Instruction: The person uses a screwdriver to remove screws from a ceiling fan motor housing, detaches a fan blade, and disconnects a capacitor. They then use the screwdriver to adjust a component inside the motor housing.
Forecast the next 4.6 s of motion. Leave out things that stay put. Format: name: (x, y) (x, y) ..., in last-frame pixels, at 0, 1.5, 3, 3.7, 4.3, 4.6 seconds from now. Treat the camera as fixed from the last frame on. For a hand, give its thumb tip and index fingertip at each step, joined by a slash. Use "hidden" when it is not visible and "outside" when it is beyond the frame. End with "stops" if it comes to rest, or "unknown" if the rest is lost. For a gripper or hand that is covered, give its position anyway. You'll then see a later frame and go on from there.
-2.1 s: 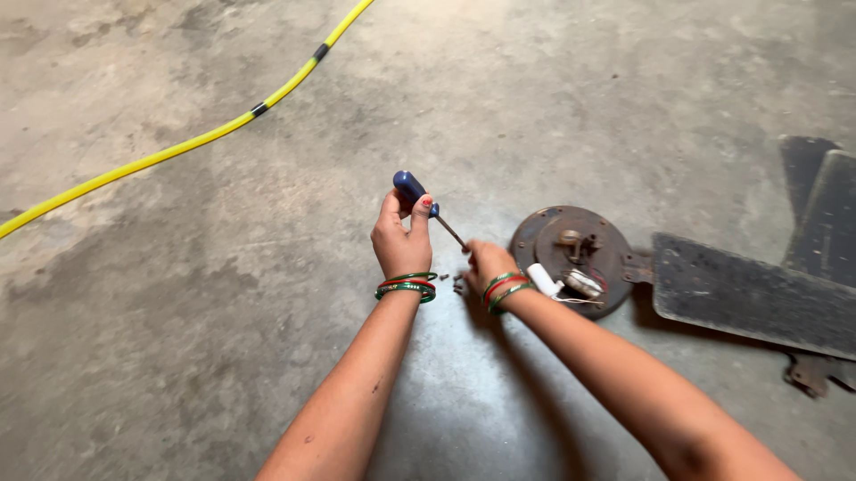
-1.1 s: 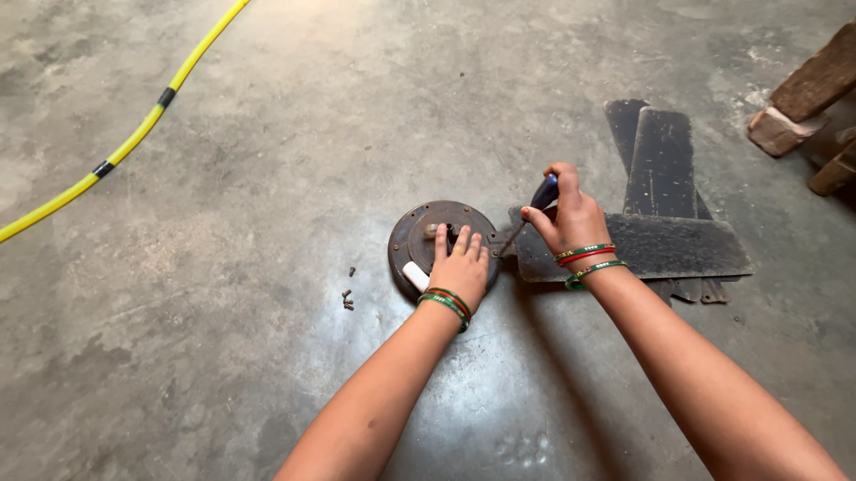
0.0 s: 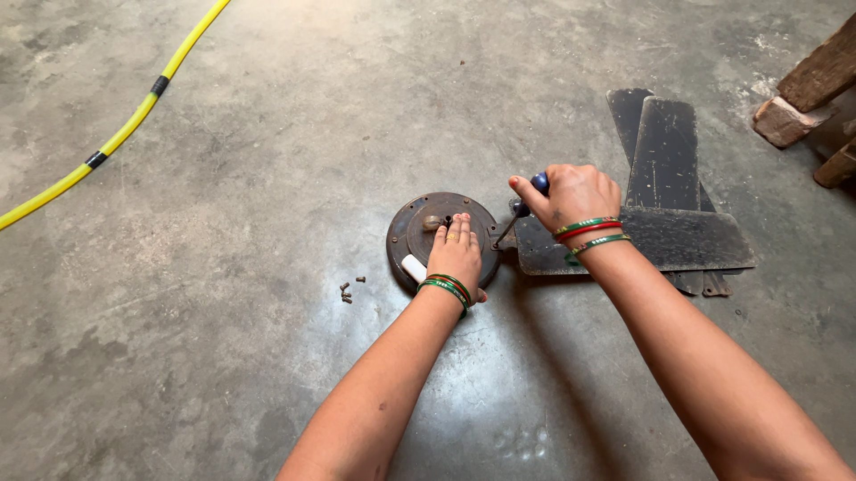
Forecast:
right hand: (510, 181)/(550, 197) (519, 206)/(515, 190) (507, 182)/(542, 198) (506, 205)/(539, 207) (523, 203)/(538, 192) (516, 195)/(538, 200)

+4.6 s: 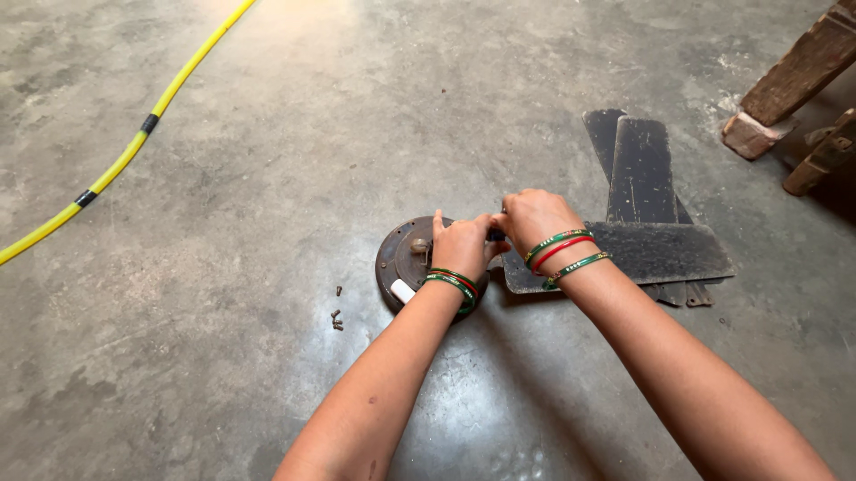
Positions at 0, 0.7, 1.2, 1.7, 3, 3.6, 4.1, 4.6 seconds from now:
right hand: (496, 218)/(517, 222) (499, 229)/(514, 229) (495, 215)/(502, 205) (517, 221)/(501, 222) (504, 215)/(505, 210) (504, 214)/(501, 201) (497, 215)/(511, 204) (518, 218)/(498, 213)

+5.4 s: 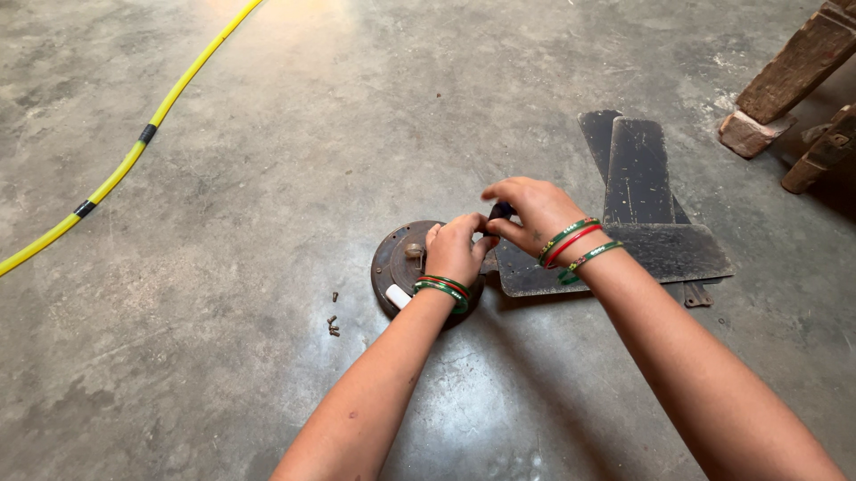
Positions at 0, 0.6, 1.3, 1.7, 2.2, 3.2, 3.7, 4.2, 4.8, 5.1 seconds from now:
blue-handled screwdriver: (495, 218) (493, 223) (494, 219) (493, 224) (498, 221) (501, 217) (495, 222) (491, 238) (489, 232) (489, 226)
left hand: (494, 239)/(487, 227) (502, 239)/(495, 224) (500, 238)/(487, 225) (505, 234)/(498, 216) (506, 237)/(496, 215) (504, 236)/(498, 211) (506, 238)/(499, 217) (496, 248)/(491, 237) (499, 249)/(487, 232) (488, 245)/(487, 230)
right hand: (495, 222)/(492, 200) (494, 216)/(495, 203) (489, 220)/(502, 206) (503, 222)/(493, 211) (501, 218)/(496, 207) (500, 217)/(501, 203) (501, 226)/(495, 218) (493, 241)/(486, 235) (487, 228)/(495, 219) (495, 218)/(491, 200)

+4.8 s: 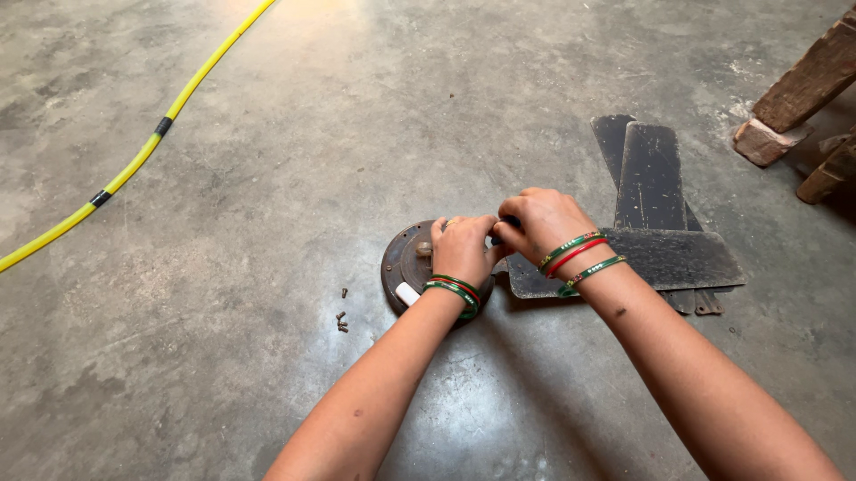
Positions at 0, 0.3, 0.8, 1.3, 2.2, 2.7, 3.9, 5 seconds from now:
blue-handled screwdriver: (502, 230) (501, 224) (498, 229) (492, 230) (425, 239) (376, 246) (311, 355) (316, 346)
left hand: (511, 247)/(499, 230) (499, 243)/(499, 228) (509, 244)/(498, 229) (501, 244)/(494, 234) (438, 238)/(430, 227) (390, 243)/(381, 236) (313, 353)/(322, 354) (467, 295)/(474, 285)
right hand: (499, 226)/(508, 217) (508, 216)/(505, 197) (505, 219)/(500, 204) (504, 224)/(486, 210) (489, 273)/(488, 261) (477, 235)/(479, 228) (364, 323)/(347, 306) (532, 265)/(546, 299)

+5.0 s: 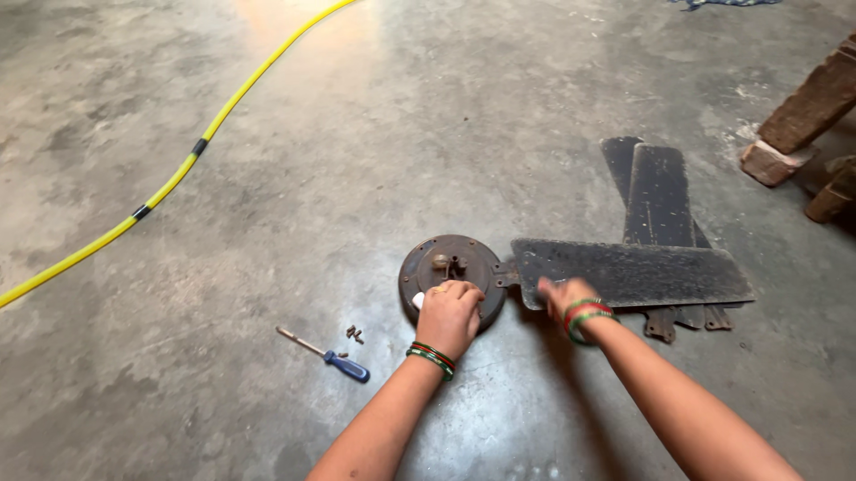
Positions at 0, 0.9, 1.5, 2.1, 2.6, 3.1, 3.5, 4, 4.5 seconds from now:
dusty black fan blade: (629, 274) (607, 186) (642, 226) stops
silver labelled capacitor: (457, 303) (457, 303) (457, 303) (457, 303) (457, 303) (457, 303) (457, 311) (440, 321) (417, 318)
white cylindrical capacitor: (419, 301) (419, 301) (419, 301) (419, 301) (419, 301) (438, 314) (454, 342) stops
left hand: (474, 309)/(480, 299) (519, 263)/(512, 255) (562, 315)/(564, 278) (502, 314)/(493, 265) (449, 316)/(423, 283) (442, 314)/(436, 283) (453, 324)/(448, 308) (437, 335)/(428, 315) (422, 319)/(419, 305)
right hand: (537, 281)/(552, 315) (619, 232)/(610, 238) (670, 261)/(665, 262) (566, 273)/(566, 257) (494, 294)/(492, 284) (491, 307)/(486, 295) (494, 298)/(483, 289) (496, 297)/(488, 284) (503, 300)/(490, 282)

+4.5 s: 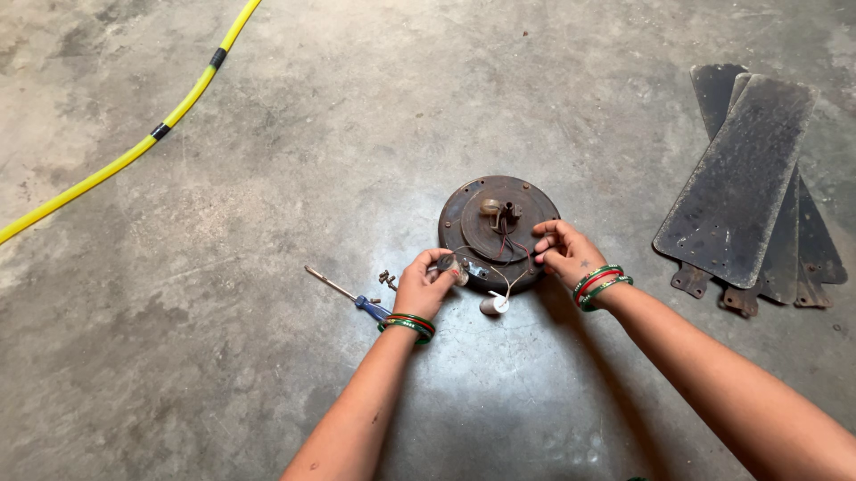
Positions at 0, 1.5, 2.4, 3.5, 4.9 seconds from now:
silver labelled capacitor: (451, 269) (418, 276) (421, 287) (436, 286) hidden
white cylindrical capacitor: (494, 306) (488, 304) (494, 302) (523, 295) (521, 296)
left hand: (456, 270)/(454, 255) (426, 276)/(425, 259) (427, 285)/(425, 268) (443, 293)/(437, 273) (478, 270)/(481, 260)
right hand: (548, 256)/(535, 234) (533, 279)/(524, 263) (538, 258)/(535, 264) (548, 240)/(543, 254) (499, 258)/(498, 253)

